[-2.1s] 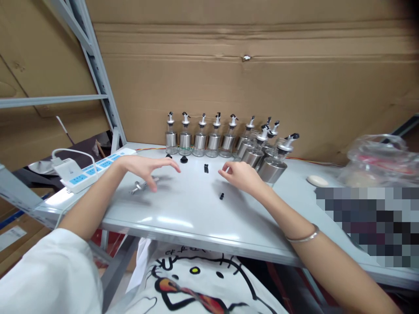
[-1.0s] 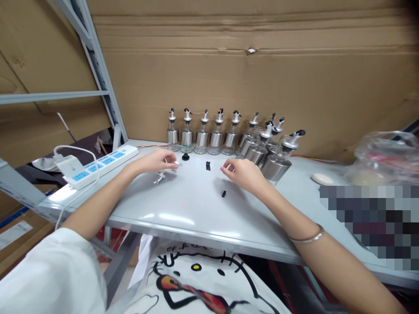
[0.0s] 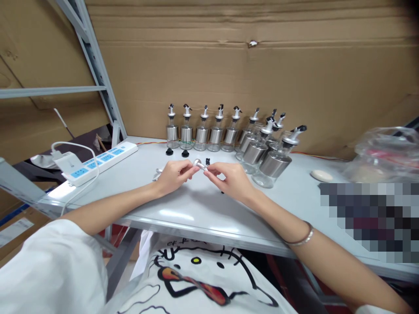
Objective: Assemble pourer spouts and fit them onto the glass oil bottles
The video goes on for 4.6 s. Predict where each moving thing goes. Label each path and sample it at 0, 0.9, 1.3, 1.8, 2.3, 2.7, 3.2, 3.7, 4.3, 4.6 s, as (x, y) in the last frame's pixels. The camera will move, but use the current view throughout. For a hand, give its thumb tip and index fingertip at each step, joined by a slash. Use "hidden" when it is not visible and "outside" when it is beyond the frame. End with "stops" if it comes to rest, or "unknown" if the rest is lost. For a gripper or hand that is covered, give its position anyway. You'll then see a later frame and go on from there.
silver pourer spout body: (200, 165) (207, 180) (206, 181) (206, 181) (206, 181) (206, 181) (205, 181) (205, 180) (204, 180) (196, 167)
small black spout tip: (224, 189) (224, 189) (223, 189) (225, 187) (216, 178) (216, 176) (214, 178) (212, 180) (202, 169) (202, 169)
small black spout tip: (222, 193) (222, 193) (222, 192) (224, 190) (216, 180) (215, 178) hidden hidden (214, 177) (214, 177)
left hand: (199, 168)/(189, 177) (204, 196)/(210, 189) (203, 197)/(210, 190) (203, 197)/(210, 189) (203, 197)/(209, 190) (203, 197)/(209, 189) (203, 197)/(209, 189) (203, 194)/(208, 186) (203, 195)/(208, 187) (199, 175)/(202, 167)
right hand: (206, 172)/(206, 175) (216, 181)/(215, 184) (225, 192)/(220, 193) (229, 192)/(220, 190) (219, 179)/(213, 181) (220, 177)/(213, 175) (218, 180)/(214, 181) (216, 182)/(213, 184) (215, 176)/(207, 171) (213, 178)/(206, 173)

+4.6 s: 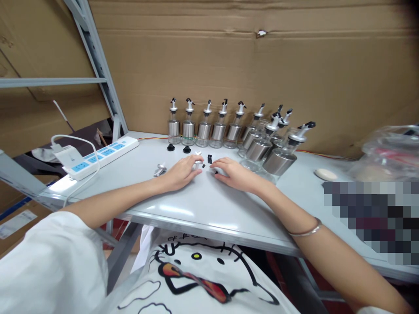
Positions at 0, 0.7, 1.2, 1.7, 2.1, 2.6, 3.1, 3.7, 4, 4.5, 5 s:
silver pourer spout body: (198, 163) (199, 169) (202, 172) (201, 176) (201, 180) (202, 178) (200, 178) (202, 178) (202, 176) (203, 178) (202, 181)
small black spout tip: (204, 166) (210, 173) (209, 177) (210, 166) (209, 167) (209, 174) (207, 178) (209, 179) (213, 167) (212, 169) (210, 173)
left hand: (201, 171)/(204, 164) (202, 175)/(205, 168) (202, 180)/(206, 173) (203, 186)/(204, 179) (202, 187)/(204, 182) (201, 188)/(204, 182) (199, 183)/(203, 180) (204, 187)/(206, 180) stops
right hand: (215, 175)/(208, 170) (209, 181)/(206, 174) (211, 179)/(207, 180) (211, 168)/(209, 168) (211, 169)/(209, 170) (213, 175)/(211, 180) (211, 179)/(207, 177) (211, 183)/(209, 183) (212, 170)/(215, 171) (211, 171)/(213, 171) (210, 172)/(213, 176)

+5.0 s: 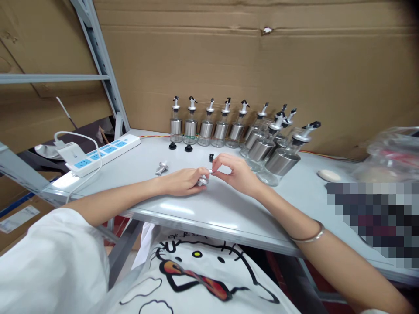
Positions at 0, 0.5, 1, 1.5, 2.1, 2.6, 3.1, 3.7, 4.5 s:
silver pourer spout body: (204, 180) (204, 178) (207, 177) (207, 173) (204, 177) (204, 178) (203, 179) (204, 177) (207, 169)
small black spout tip: (212, 172) (212, 171) (213, 169) (213, 167) (211, 169) (211, 171) (211, 171) (213, 168) (215, 162)
left hand: (205, 188)/(207, 180) (205, 187)/(207, 181) (206, 190)/(209, 186) (207, 188)/(209, 182) (204, 187)/(207, 182) (200, 186)/(205, 183) (200, 187)/(204, 183) (197, 187)/(203, 185) (205, 180)/(205, 171)
right hand: (212, 171)/(215, 174) (211, 171)/(215, 174) (210, 167)/(218, 181) (216, 167)/(211, 165) (213, 170)/(209, 171) (212, 172)/(208, 175) (211, 172)/(209, 176) (210, 172)/(213, 181) (215, 162)/(220, 175)

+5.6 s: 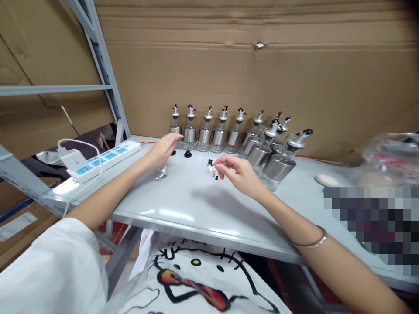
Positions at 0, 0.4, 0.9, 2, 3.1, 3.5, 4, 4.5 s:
silver pourer spout body: (212, 171) (213, 171) (219, 163) (213, 170) (206, 176) (205, 177) (207, 181) (203, 181)
round black rubber stopper: (173, 153) (170, 151) (206, 167) (206, 171) (199, 175) (200, 177) (201, 181) (199, 181)
left hand: (177, 148)/(183, 141) (171, 152)/(173, 151) (204, 168)/(196, 167) (203, 175)/(195, 171) (200, 178)/(201, 176) (199, 179)/(201, 177) (202, 184)/(200, 186) (202, 181)/(200, 187)
right hand: (215, 166)/(214, 170) (216, 166)/(215, 170) (220, 166)/(227, 163) (215, 172)/(212, 172) (216, 179)/(208, 179) (210, 182)/(207, 181) (205, 181)/(210, 188) (207, 184)/(208, 186)

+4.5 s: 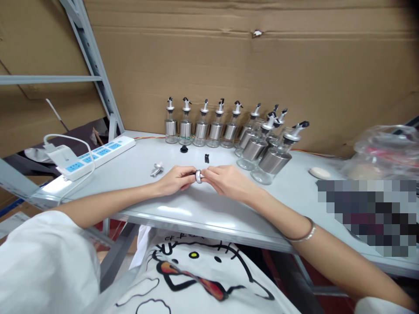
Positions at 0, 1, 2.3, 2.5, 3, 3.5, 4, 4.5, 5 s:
silver pourer spout body: (199, 176) (200, 176) (203, 177) (203, 176) (203, 175) (203, 174) (204, 173) (201, 179) (198, 186)
round black rubber stopper: (195, 176) (195, 176) (202, 170) (201, 168) (201, 173) (200, 176) (200, 176) (198, 183) (198, 180)
left hand: (198, 176)/(196, 182) (196, 179)/(196, 182) (199, 173)/(194, 175) (199, 173)/(193, 173) (202, 178)/(199, 184) (202, 182)/(198, 189) (201, 183)/(197, 188) (193, 190)/(190, 193) (194, 187)/(193, 192)
right hand: (204, 179)/(205, 181) (201, 175)/(203, 183) (204, 173)/(198, 168) (204, 174)/(199, 168) (203, 177)/(199, 172) (201, 180)/(196, 175) (201, 183)/(196, 175) (202, 191)/(200, 185) (200, 191)/(199, 180)

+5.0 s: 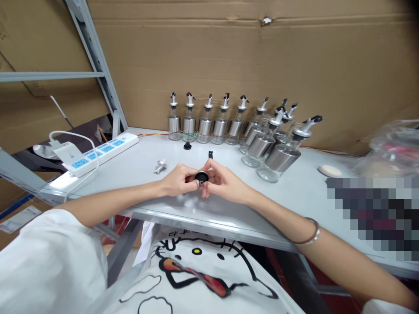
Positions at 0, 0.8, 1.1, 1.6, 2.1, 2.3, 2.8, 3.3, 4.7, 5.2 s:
silver pourer spout body: (202, 183) (204, 182) (205, 182) (205, 181) (203, 174) (203, 176) (203, 165) (208, 178) (210, 176) (211, 172)
round black rubber stopper: (202, 177) (203, 178) (204, 178) (204, 176) (202, 177) (201, 174) (203, 169) (204, 185) (205, 183) (206, 180)
black flip lever cap: (211, 154) (211, 154) (211, 154) (211, 154) (211, 154) (211, 154) (211, 154) (211, 154) (230, 166) (220, 155)
left hand: (197, 184)/(197, 189) (202, 183)/(198, 190) (201, 183)/(199, 189) (203, 185)/(200, 188) (198, 185)/(193, 186) (197, 181)/(195, 182) (206, 178)/(206, 166) (204, 191)/(211, 186) (206, 187)/(215, 183) (206, 184)/(214, 179)
right hand: (204, 188)/(203, 177) (205, 187)/(202, 176) (207, 186)/(201, 177) (208, 183)/(203, 176) (203, 181)/(202, 175) (204, 178)/(203, 172) (207, 173)/(213, 171) (221, 156)/(216, 157) (236, 171)/(237, 173) (224, 165)/(229, 169)

